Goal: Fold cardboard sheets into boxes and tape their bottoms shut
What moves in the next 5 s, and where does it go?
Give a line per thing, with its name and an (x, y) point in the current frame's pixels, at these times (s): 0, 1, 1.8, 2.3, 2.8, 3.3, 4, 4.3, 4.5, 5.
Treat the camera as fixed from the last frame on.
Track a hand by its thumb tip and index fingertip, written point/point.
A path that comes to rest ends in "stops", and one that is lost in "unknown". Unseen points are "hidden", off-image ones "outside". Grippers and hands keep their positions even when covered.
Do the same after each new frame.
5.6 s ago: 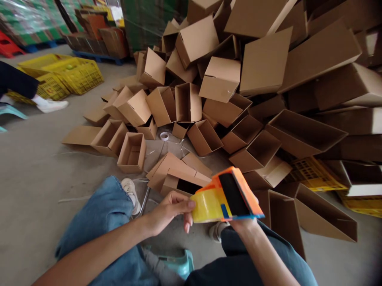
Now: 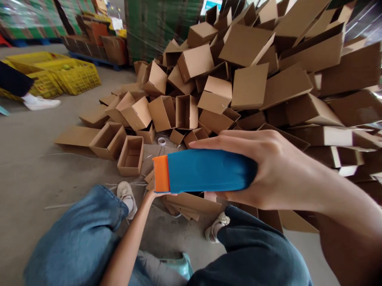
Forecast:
blue and orange tape dispenser with tape roll: (203, 172) (214, 171) (240, 198) (244, 202) (230, 201) (217, 198) (223, 202) (228, 205) (226, 203) (217, 200)
small brown cardboard box: (190, 201) hidden (189, 193) (191, 193) (192, 194) (183, 190) (179, 190) stops
right hand: (208, 190)/(190, 142) (217, 188)/(195, 144) unknown

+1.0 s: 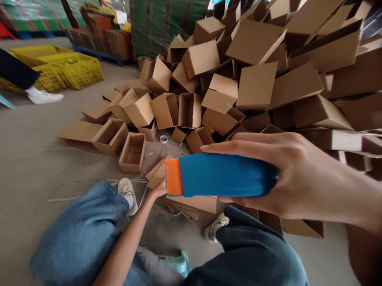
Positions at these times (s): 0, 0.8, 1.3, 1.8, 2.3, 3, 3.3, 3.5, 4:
blue and orange tape dispenser with tape roll: (220, 176) (242, 200) (245, 204) (231, 202) (218, 198) (223, 203) (228, 205) (226, 204) (217, 200)
small brown cardboard box: hidden (190, 192) (192, 192) (192, 193) (183, 189) (179, 189) stops

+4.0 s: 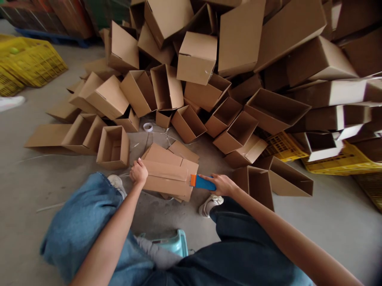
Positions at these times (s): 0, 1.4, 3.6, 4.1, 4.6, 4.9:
blue and orange tape dispenser with tape roll: (203, 183) (193, 181) (193, 171) stops
left hand: (139, 160)/(139, 165) (142, 158)/(141, 164) (155, 173)/(142, 166) (153, 174)/(142, 166) (151, 175)/(143, 168) (144, 176)/(145, 170)
right hand: (210, 189)/(201, 175) (198, 187)/(196, 178) (177, 175)/(184, 174) (175, 176)/(184, 175) (173, 177)/(184, 174) (179, 176)/(181, 172)

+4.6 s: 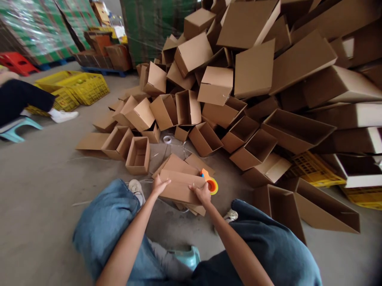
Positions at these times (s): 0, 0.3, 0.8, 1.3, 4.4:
left hand: (171, 182)/(164, 175) (166, 180)/(166, 176) (164, 176)/(165, 175) (169, 177)/(164, 173) (176, 186)/(160, 172)
right hand: (191, 185)/(201, 184) (198, 185)/(199, 182) (206, 185)/(203, 181) (195, 179)/(209, 178) (185, 185)/(208, 179)

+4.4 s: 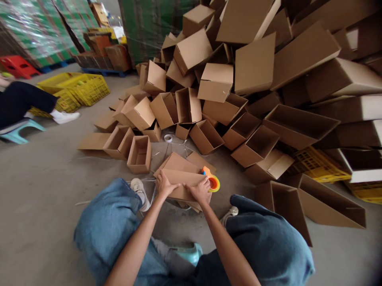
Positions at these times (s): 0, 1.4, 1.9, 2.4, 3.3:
left hand: (178, 183)/(161, 170) (181, 183)/(160, 170) (181, 182)/(161, 170) (181, 182)/(160, 170) (167, 175)/(167, 173)
right hand: (186, 183)/(209, 176) (197, 185)/(207, 178) (204, 183)/(205, 178) (208, 183)/(205, 179) unknown

